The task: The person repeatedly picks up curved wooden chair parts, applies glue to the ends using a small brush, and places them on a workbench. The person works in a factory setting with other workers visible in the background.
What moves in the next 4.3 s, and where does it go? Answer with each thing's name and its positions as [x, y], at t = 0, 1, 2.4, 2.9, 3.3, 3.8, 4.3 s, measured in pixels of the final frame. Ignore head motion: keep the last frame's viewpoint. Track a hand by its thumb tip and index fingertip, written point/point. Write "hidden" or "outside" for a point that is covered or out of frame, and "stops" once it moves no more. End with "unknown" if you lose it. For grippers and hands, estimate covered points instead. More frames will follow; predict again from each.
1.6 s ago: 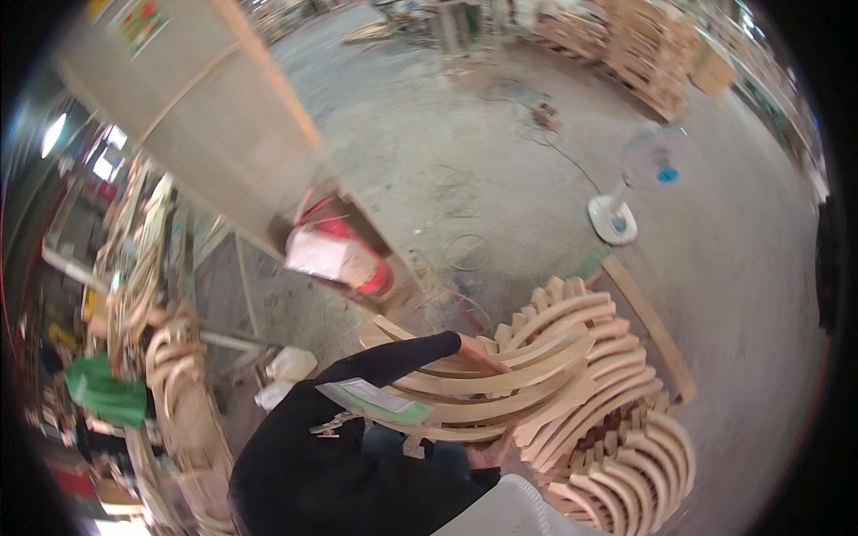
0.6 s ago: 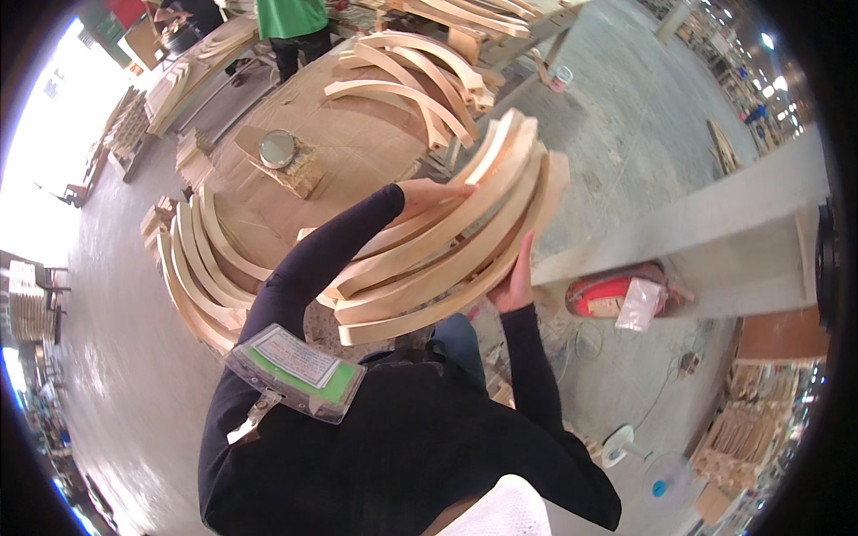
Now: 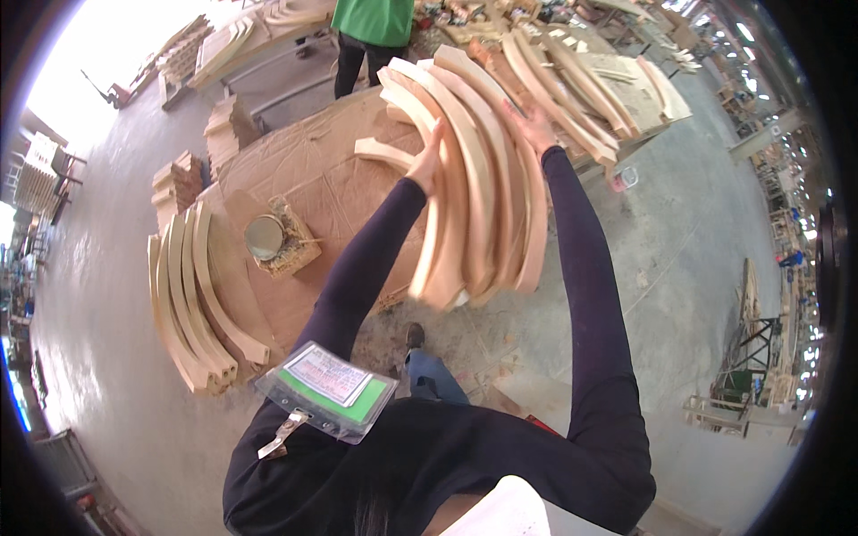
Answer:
left hand: [441, 122]/[447, 133] [504, 189]/[467, 159] [298, 420]/[285, 411] [280, 507]/[274, 505] outside/[284, 535] outside outside
right hand: [502, 107]/[519, 108] [512, 153]/[509, 139] [237, 423]/[211, 424] outside outside outside outside

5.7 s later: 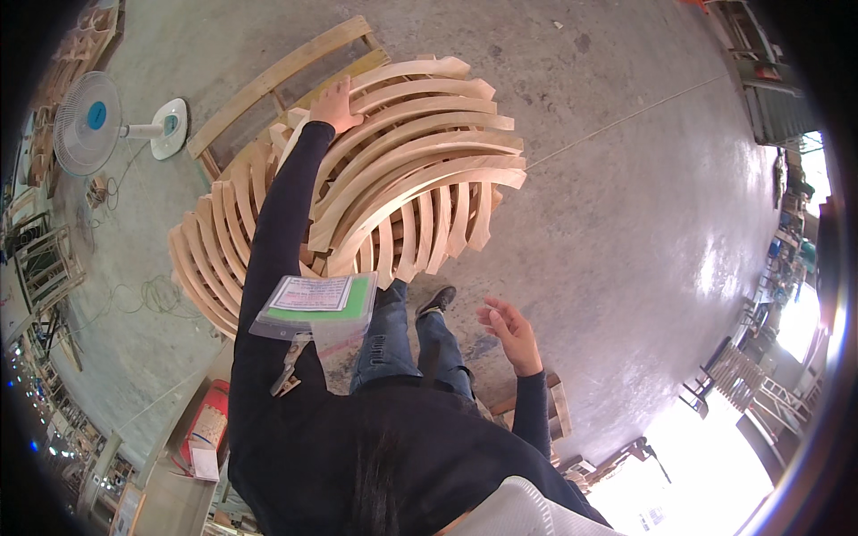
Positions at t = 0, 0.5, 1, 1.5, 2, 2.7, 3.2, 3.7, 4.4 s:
bundle of curved wooden chair parts: [402, 150] [405, 148] [411, 161] [409, 167] [437, 196] [541, 336] [485, 524] [454, 527] [455, 519]
left hand: [360, 117]/[345, 75] [359, 116]/[352, 77] [396, 169]/[380, 117] [390, 152]/[373, 139] [418, 201]/[418, 198] [537, 323]/[533, 301] [500, 523]/[505, 512] [466, 529]/[485, 521] [473, 519]/[482, 518]
right hand: [494, 312]/[487, 300] [490, 299]/[484, 286] [423, 222]/[422, 217] [420, 188]/[407, 187] [449, 223]/[429, 216] [543, 356]/[533, 315] [485, 529]/[491, 513] outside/[447, 524] [436, 514]/[431, 504]

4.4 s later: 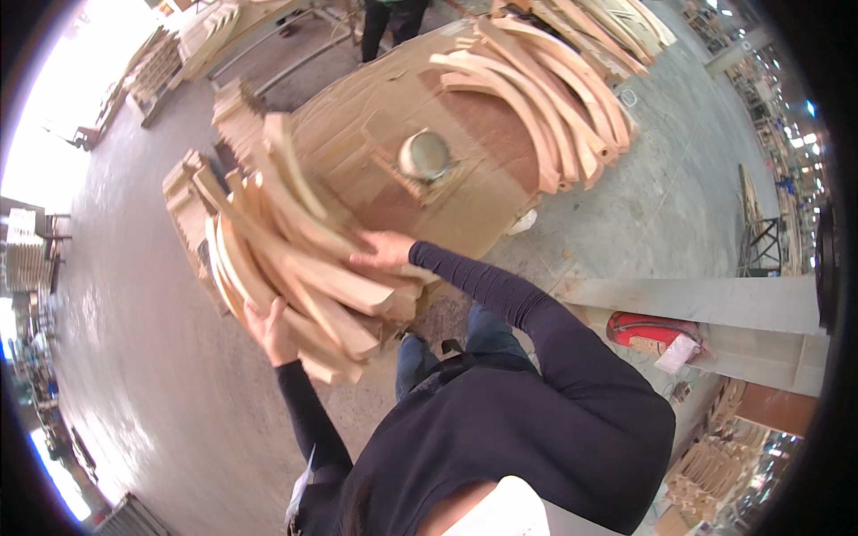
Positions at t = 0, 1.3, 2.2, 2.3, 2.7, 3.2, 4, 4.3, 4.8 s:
curved wooden chair part with end hole: hidden [229, 337] [373, 267] [346, 292] [296, 323] [491, 285] [465, 304] [453, 311] [452, 287]
thin wooden glue brush: hidden hidden hidden hidden hidden hidden [445, 162] [472, 138] [468, 130]
left hand: [278, 299]/[256, 286] [258, 350]/[214, 336] [364, 272]/[373, 274] [313, 303]/[315, 293] [229, 459]/[214, 410] [479, 309]/[445, 292] [499, 284]/[442, 265] [476, 291]/[446, 286] [474, 277]/[446, 270]
right hand: [350, 262]/[358, 232] [464, 190]/[455, 195] [470, 162]/[458, 186] [469, 167]/[459, 191] [501, 264]/[466, 205] [489, 257]/[474, 249] [454, 152]/[451, 167] [489, 126]/[481, 134] [456, 140]/[458, 137]

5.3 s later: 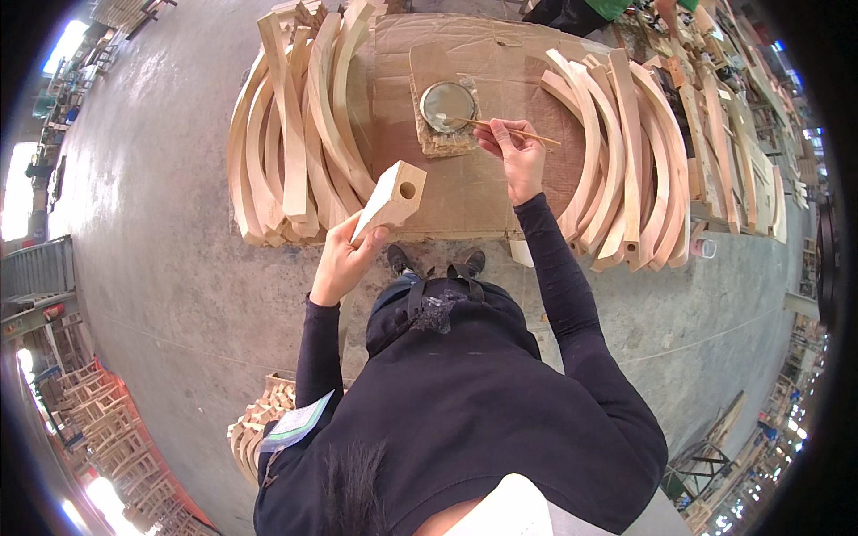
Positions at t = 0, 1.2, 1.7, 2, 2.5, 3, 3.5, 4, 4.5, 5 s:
curved wooden chair part with end hole: [369, 230] [371, 240] [370, 243] [367, 243] [365, 243] [370, 248] [372, 240] [377, 231] [375, 229] [364, 237]
thin wooden glue brush: [507, 130] [498, 164] [484, 185] [495, 163] [479, 197] [487, 161] [527, 160] [530, 128] [540, 120] [497, 171]
left hand: [385, 227]/[383, 215] [384, 202]/[393, 222] [386, 207]/[398, 215] [382, 205]/[393, 222] [370, 206]/[388, 225] [385, 208]/[395, 225] [393, 209]/[398, 222] [411, 214]/[405, 198] [412, 212]/[403, 192] [380, 197]/[397, 189]
right hand: [495, 124]/[496, 124] [511, 160]/[519, 170] [493, 188]/[507, 187] [508, 173]/[522, 173] [496, 198]/[511, 199] [504, 158]/[515, 172] [538, 151]/[549, 155] [480, 140]/[509, 134] [498, 122]/[526, 131] [510, 170]/[536, 171]

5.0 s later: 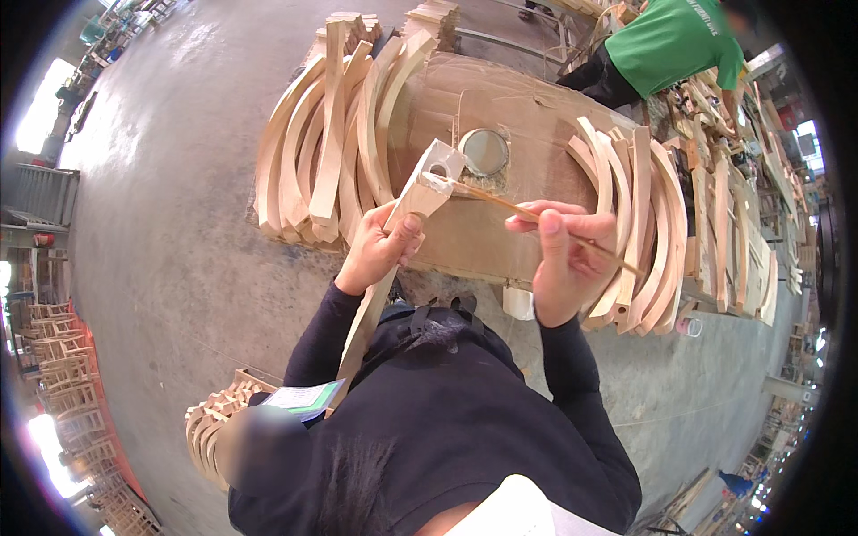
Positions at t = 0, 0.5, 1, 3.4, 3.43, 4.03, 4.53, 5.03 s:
curved wooden chair part with end hole: [389, 252] [378, 249] [369, 231] [725, 239] [719, 245] [718, 233] stops
curved wooden chair part with end hole: [606, 194] [606, 194] [606, 194] [606, 194] [606, 194] [606, 194] [606, 194] [588, 216]
thin wooden glue brush: [530, 216] [511, 231] [492, 218] [664, 435] [663, 437] [675, 424] [704, 368] [693, 370]
left hand: [415, 218]/[427, 216] [391, 205]/[406, 232] [386, 187]/[398, 222] [724, 237]/[732, 250] [718, 240]/[727, 251] [721, 249]/[731, 248] [572, 161]/[575, 149] [584, 226]/[572, 213]
right hand: [541, 217]/[562, 222] [519, 243]/[541, 241] [489, 236]/[499, 252] [662, 433]/[663, 435] [662, 435]/[663, 436] [674, 421]/[674, 422] [705, 374]/[703, 375] [698, 381]/[691, 382]

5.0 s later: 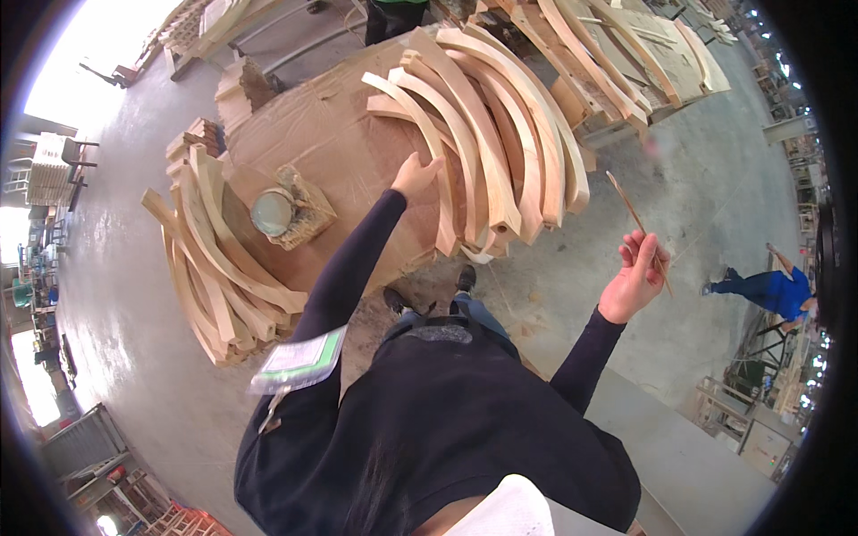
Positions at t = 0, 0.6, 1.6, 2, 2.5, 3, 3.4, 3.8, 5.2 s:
curved wooden chair part with end hole: [434, 150] [244, 234] [214, 278] [216, 281] [177, 284] [171, 288] [173, 295] stops
thin wooden glue brush: [639, 228] [565, 194] [320, 200] [325, 195] [312, 184] [257, 253] [265, 258] [298, 287] [259, 300]
left hand: [438, 162]/[423, 158] [232, 175]/[252, 159] [238, 273]/[254, 269] [245, 277]/[260, 268] [210, 259]/[224, 239] [209, 248]/[218, 236] [210, 250]/[220, 234] [213, 248]/[218, 245] [221, 236]/[224, 243]
right hand: [653, 237]/[648, 241] [575, 198]/[571, 195] [309, 200]/[314, 201] [325, 190]/[328, 191] [315, 176]/[317, 182] [260, 239]/[269, 242] [272, 252]/[279, 247] [301, 274]/[317, 272] [243, 320]/[252, 310]

